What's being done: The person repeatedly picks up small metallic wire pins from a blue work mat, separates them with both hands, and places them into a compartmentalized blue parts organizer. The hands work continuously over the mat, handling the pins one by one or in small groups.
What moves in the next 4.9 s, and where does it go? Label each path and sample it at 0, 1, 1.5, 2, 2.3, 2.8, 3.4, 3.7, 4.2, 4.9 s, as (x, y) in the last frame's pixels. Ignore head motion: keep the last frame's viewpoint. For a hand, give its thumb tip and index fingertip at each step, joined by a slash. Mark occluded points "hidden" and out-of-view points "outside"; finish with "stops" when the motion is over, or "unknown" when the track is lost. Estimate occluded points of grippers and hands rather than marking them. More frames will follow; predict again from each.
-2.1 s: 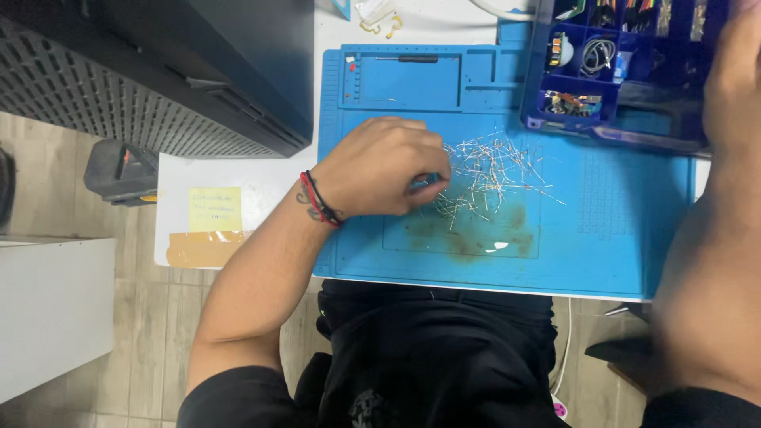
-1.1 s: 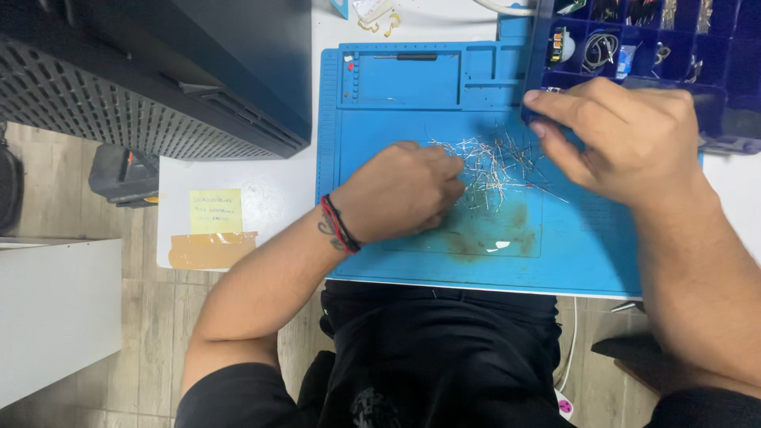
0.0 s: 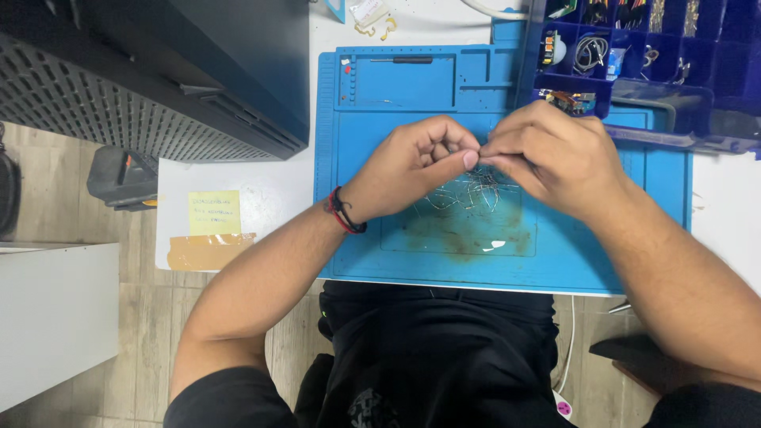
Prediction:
thin metal wire pin: (479, 156) (485, 155) (486, 162) (492, 165) (492, 164) (494, 165) hidden hidden hidden hidden
left hand: (475, 158)/(478, 156) (479, 157)/(482, 148) (481, 164)/(480, 166) (485, 165)/(495, 162) (484, 167)/(493, 167) (483, 168)/(491, 162) (451, 131)/(449, 108) (455, 129)/(451, 98) (462, 172)/(478, 133) (460, 163)/(453, 165)
right hand: (484, 154)/(486, 148) (493, 147)/(493, 145) (491, 156)/(492, 154) (490, 164)/(494, 158) (494, 159)/(495, 155) (493, 157)/(501, 159) (682, 13)/(683, 18) outside outside (497, 172)/(493, 158)

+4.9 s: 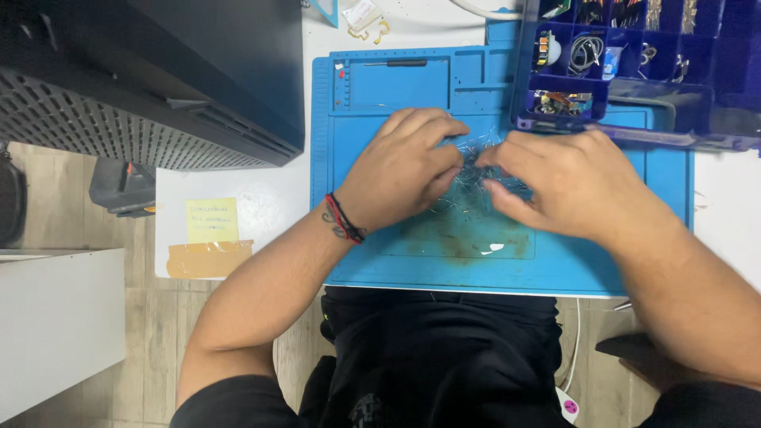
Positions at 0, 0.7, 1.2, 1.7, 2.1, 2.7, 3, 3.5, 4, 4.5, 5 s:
thin metal wire pin: hidden (473, 153) (480, 146) (476, 151) (478, 150) (480, 149) (480, 150) (481, 157) (499, 134) hidden hidden
thin metal wire pin: hidden hidden hidden hidden hidden hidden hidden hidden (458, 111) (456, 125) (467, 139)
left hand: (455, 166)/(449, 168) (466, 164)/(464, 145) (464, 161)/(468, 139) (470, 166)/(474, 145) (471, 160)/(474, 152) (473, 161)/(474, 147) (470, 160)/(473, 153) (469, 158)/(482, 157) (468, 152)/(467, 128) (457, 134)/(453, 97) (465, 145)/(466, 146)
right hand: (492, 175)/(488, 160) (482, 155)/(489, 135) (484, 155)/(505, 132) (481, 154)/(487, 146) (481, 146)/(488, 142) (483, 148)/(488, 143) (486, 148)/(495, 144) (484, 148)/(485, 150) (507, 131)/(517, 129) outside/(755, 22) (576, 63)/(585, 40)

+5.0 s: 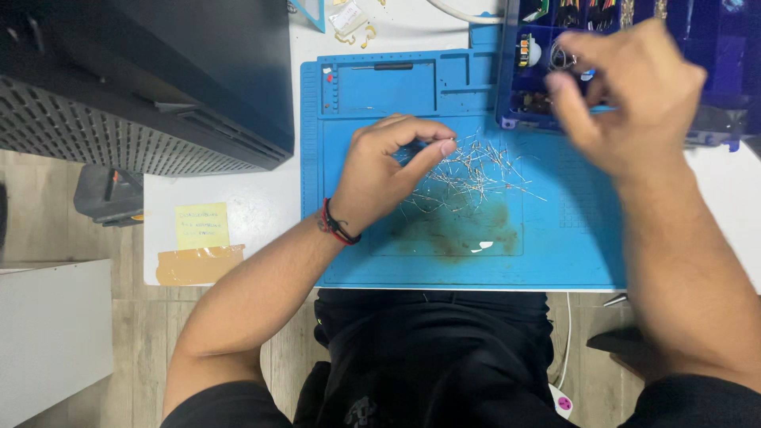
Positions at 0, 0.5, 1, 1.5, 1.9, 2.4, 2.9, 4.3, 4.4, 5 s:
thin metal wire pin: (454, 139) (458, 147) (462, 143) (466, 150) (465, 148) (462, 154) stops
right hand: (556, 65)/(564, 42) (464, 143)/(467, 147) (476, 139)/(475, 140) (470, 143)/(471, 146) (468, 142)/(474, 141) (469, 150)/(475, 146) stops

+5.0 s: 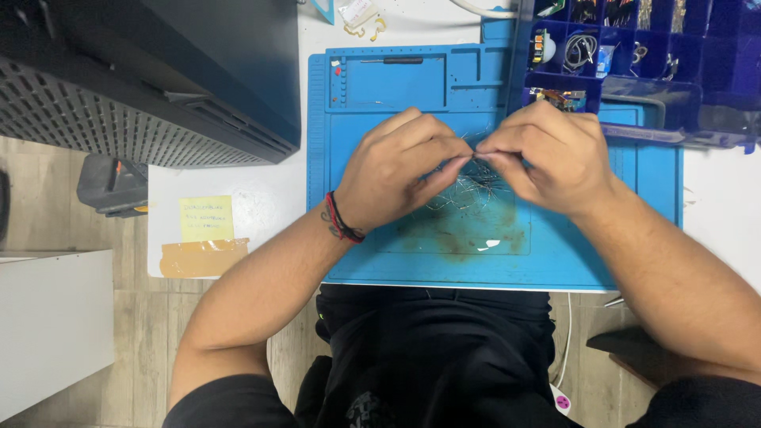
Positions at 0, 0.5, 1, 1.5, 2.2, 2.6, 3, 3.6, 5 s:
thin metal wire pin: hidden hidden hidden hidden (473, 128) (474, 144) (478, 145) (473, 151) (485, 152)
left hand: (465, 156)/(472, 152) (459, 149)/(466, 148) (462, 151)/(469, 149) (423, 112)/(446, 95) (460, 140)/(456, 113) (463, 147)/(466, 113) (471, 153)/(478, 143) (465, 153)/(476, 148) (463, 153)/(471, 146)
right hand: (480, 145)/(482, 146) (482, 137)/(490, 138) (482, 140)/(493, 143) (568, 60)/(577, 74) (522, 90)/(541, 72) (477, 138)/(477, 132) (483, 141)/(485, 137) (478, 145)/(479, 145) (478, 150)/(491, 147)

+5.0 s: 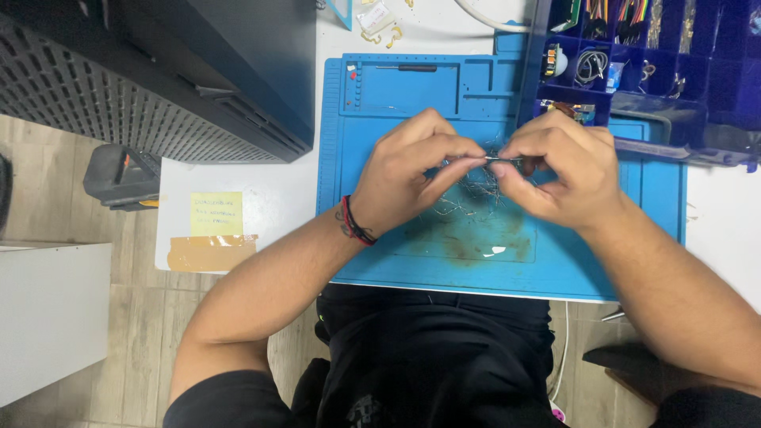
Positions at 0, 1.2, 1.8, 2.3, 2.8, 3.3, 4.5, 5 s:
thin metal wire pin: hidden hidden hidden hidden (470, 151) (477, 150) (473, 155) (486, 146)
left hand: (476, 160)/(484, 153) (468, 140)/(455, 112) (437, 154)/(427, 166) (451, 147)/(442, 152) (470, 161)/(464, 149) (466, 152)/(463, 148) (464, 154)/(453, 157) (478, 148)/(485, 144)
right hand: (490, 157)/(502, 155) (682, 25)/(691, 43) (598, 65)/(595, 62) (492, 158)/(496, 149) (483, 151)/(486, 148) (489, 145)/(489, 143) (520, 122)/(525, 123) (491, 150)/(492, 147)

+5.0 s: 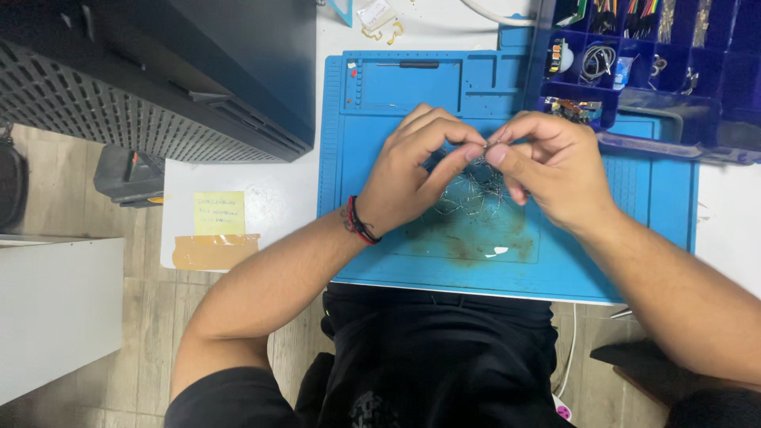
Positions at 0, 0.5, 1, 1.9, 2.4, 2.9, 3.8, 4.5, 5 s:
left hand: (477, 149)/(484, 145) (484, 157)/(487, 153) (479, 155)/(484, 152) (476, 148)/(482, 148) (474, 143)/(483, 141) (474, 143)/(477, 137) (483, 154)/(474, 144) (435, 137)/(455, 121) (423, 143)/(434, 150)
right hand: (492, 150)/(493, 147) (492, 147)/(497, 141) (499, 143)/(497, 142) (495, 150)/(494, 143) (491, 153)/(493, 133) (488, 150)/(482, 138) outside/(733, 28) outside (574, 94)/(570, 90)

